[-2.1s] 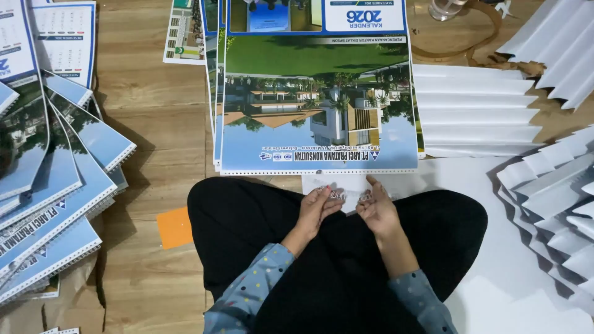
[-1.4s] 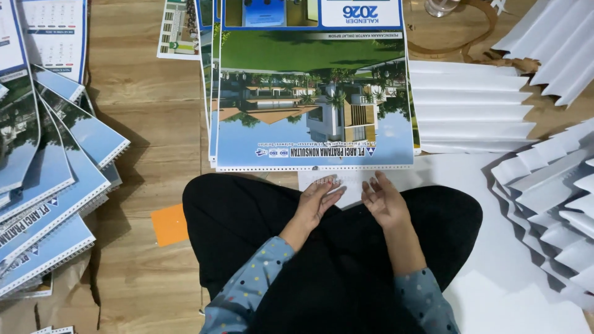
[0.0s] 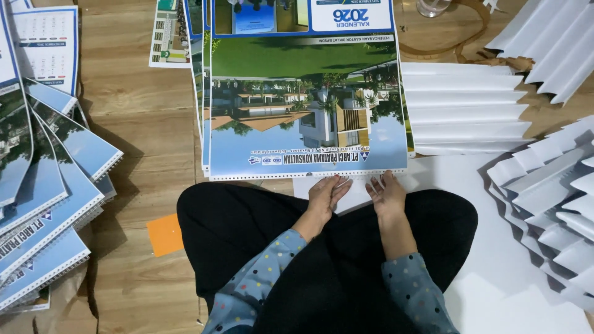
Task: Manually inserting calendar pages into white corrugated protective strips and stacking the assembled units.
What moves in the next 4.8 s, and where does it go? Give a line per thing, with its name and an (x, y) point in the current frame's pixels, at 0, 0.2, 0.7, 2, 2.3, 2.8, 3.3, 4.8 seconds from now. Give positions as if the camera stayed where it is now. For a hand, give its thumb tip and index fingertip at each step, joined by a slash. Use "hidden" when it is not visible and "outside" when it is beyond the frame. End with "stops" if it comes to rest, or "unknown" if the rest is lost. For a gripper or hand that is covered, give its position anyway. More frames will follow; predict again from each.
2026 wall calendar: (306, 71) (306, 69) (305, 67) (307, 70) (324, 68) (328, 63) (326, 48) (333, 64)
left hand: (340, 175)/(341, 178) (339, 174)/(341, 176) (340, 172)/(336, 179) (301, 169)/(307, 180) (288, 176)/(291, 179) (294, 174)/(296, 181) (285, 183)/(288, 183) (296, 187)/(297, 187)
right hand: (389, 171)/(385, 171) (387, 169)/(383, 171) (385, 169)/(380, 172) (396, 168)/(397, 173) (436, 145)/(445, 148) (448, 137)/(458, 142) (447, 90)/(440, 80) (349, 182)/(346, 177)

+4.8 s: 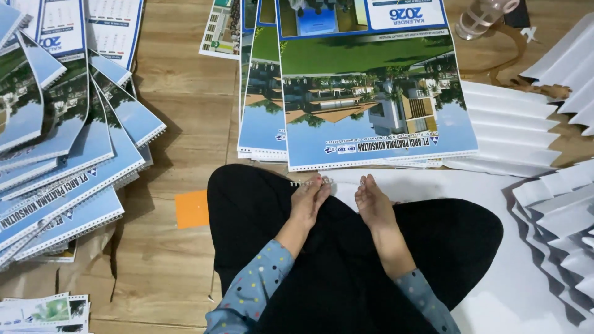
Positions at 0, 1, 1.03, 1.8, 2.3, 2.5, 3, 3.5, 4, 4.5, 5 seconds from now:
2026 wall calendar: (369, 67) (369, 68) (370, 68) (365, 69) (368, 70) (368, 70) (370, 69) (370, 71) (370, 70) (355, 71) (344, 68)
white wire binding strip: (327, 184) (332, 171) (332, 171) (328, 171) (328, 171) (328, 171) (329, 171) (329, 172) (328, 171) (298, 172) hidden
left hand: (319, 179)/(319, 180) (320, 167)/(320, 176) (320, 167)/(320, 175) (315, 167)/(312, 178) (315, 168)/(311, 177) (315, 169)/(310, 177) (314, 173)/(314, 175) (301, 170)/(304, 173) (291, 168)/(296, 173) (313, 166)/(302, 174) (307, 162)/(301, 162)
right hand: (370, 181)/(367, 176) (367, 168)/(361, 172) (367, 168)/(361, 172) (362, 172)/(358, 178) (360, 170)/(357, 176) (360, 170)/(357, 176) (365, 164)/(366, 173) (369, 164)/(367, 170) (371, 165)/(368, 173) (410, 175)/(396, 179) (403, 167)/(433, 177)

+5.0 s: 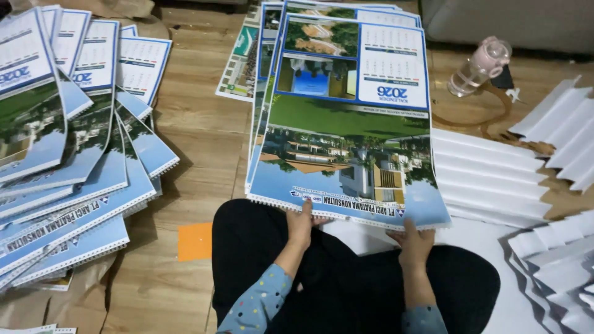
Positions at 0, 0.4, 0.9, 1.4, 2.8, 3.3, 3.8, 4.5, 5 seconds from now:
2026 wall calendar: (349, 121) (314, 106) (45, 66) outside outside outside hidden hidden hidden
2026 wall calendar: (282, 117) (282, 117) (282, 117) (282, 117) (282, 117) (344, 93) (390, 103) (399, 98) (397, 95)
pleated white paper sheet: (489, 178) (489, 178) (489, 178) (489, 178) (489, 178) (489, 178) (484, 176) (531, 129) outside
left hand: (310, 201)/(303, 200) (274, 186)/(263, 173) (103, 196)/(93, 193) outside (189, 120)/(187, 114) (271, 188)/(261, 168) (277, 187)/(265, 168) (279, 184)/(267, 167) (278, 182)/(264, 166)
right hand: (402, 213)/(430, 223) (385, 208)/(399, 194) (218, 137)/(227, 115) (204, 224)/(194, 209) (205, 210)/(201, 212) (388, 190)/(383, 182) (470, 220)/(476, 203) (552, 166)/(552, 166) outside

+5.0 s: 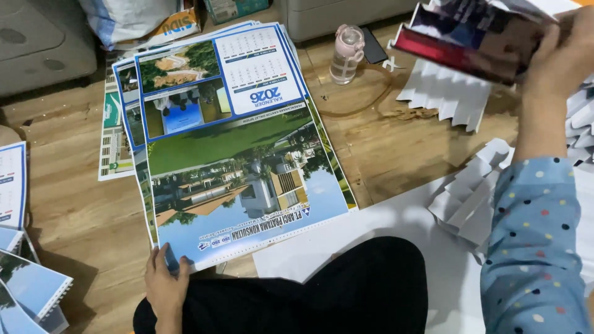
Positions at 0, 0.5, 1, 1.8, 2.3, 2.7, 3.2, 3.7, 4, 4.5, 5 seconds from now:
2026 wall calendar: (234, 144) (234, 151) (234, 153) (233, 144) (233, 142) (233, 141) (232, 146) (233, 145) (234, 143) (234, 151) (230, 163)
pleated white paper sheet: (483, 37) (447, 70) stops
stack of pleated white sheets: (473, 199) (535, 220) (537, 220) (528, 219) (465, 162) (448, 151) (450, 154) (448, 157) (443, 158) stops
white wire binding strip: hidden hidden hidden hidden hidden hidden hidden hidden hidden (469, 161) (358, 265)
left hand: (183, 257)/(165, 244) (185, 255)/(167, 242) (183, 260)/(166, 246) (181, 255)/(164, 242) (183, 253)/(165, 241) (184, 251)/(167, 239) (185, 255)/(168, 240) (186, 258)/(169, 244) (186, 258)/(169, 243) (190, 265)/(172, 252) (235, 268)/(232, 256)
right hand: (556, 30)/(558, 27) (417, 216)/(424, 211) (430, 221)/(435, 212) (439, 213)/(440, 209) (375, 159)/(374, 161) (355, 162)/(351, 155) (429, 189)/(431, 166) (473, 196)/(453, 179) (452, 187)/(431, 175) (472, 162)/(465, 157) (352, 210)/(345, 200)

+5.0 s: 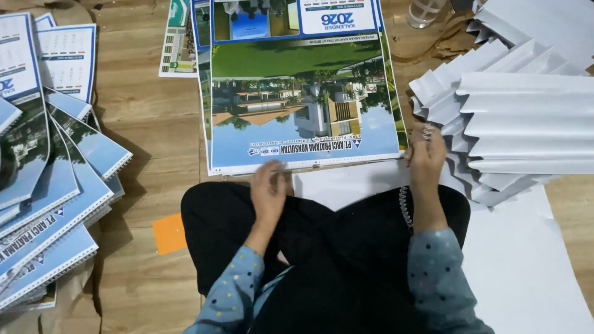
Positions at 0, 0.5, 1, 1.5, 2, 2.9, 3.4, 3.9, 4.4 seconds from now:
white wire binding strip: (407, 190) (405, 187) (403, 192) (408, 170) (413, 185) hidden hidden hidden hidden
left hand: (281, 175)/(281, 163) (294, 178)/(289, 154) (324, 167)/(325, 145) (328, 160)/(325, 140) (324, 147)/(324, 142) (343, 156)/(339, 136) (337, 139)/(335, 140) (326, 133)/(324, 143) (337, 151)/(335, 141)
right hand: (415, 136)/(409, 126) (409, 148)/(413, 145) (407, 149)/(411, 151) (408, 108)/(401, 106) (409, 129)/(425, 122) (379, 134)/(385, 119) (382, 135)/(387, 123) (379, 151)/(411, 139) (359, 138)/(372, 123)

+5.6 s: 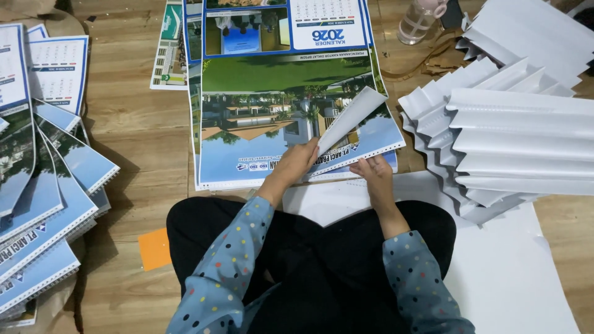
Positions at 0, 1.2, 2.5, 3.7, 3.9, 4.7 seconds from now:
2026 wall calendar: (289, 81) (280, 95) (288, 0) (284, 57) (290, 112) (289, 81)
left hand: (318, 150)/(320, 145) (189, 165)/(173, 163) (165, 73)/(129, 49) (181, 78)/(168, 70) (208, 142)/(200, 140) (202, 157)/(199, 151)
right hand: (361, 159)/(368, 145) (362, 138)/(376, 141) (406, 74)/(422, 53) (390, 103)/(393, 92) (375, 145)/(381, 140) (384, 148)/(390, 139)

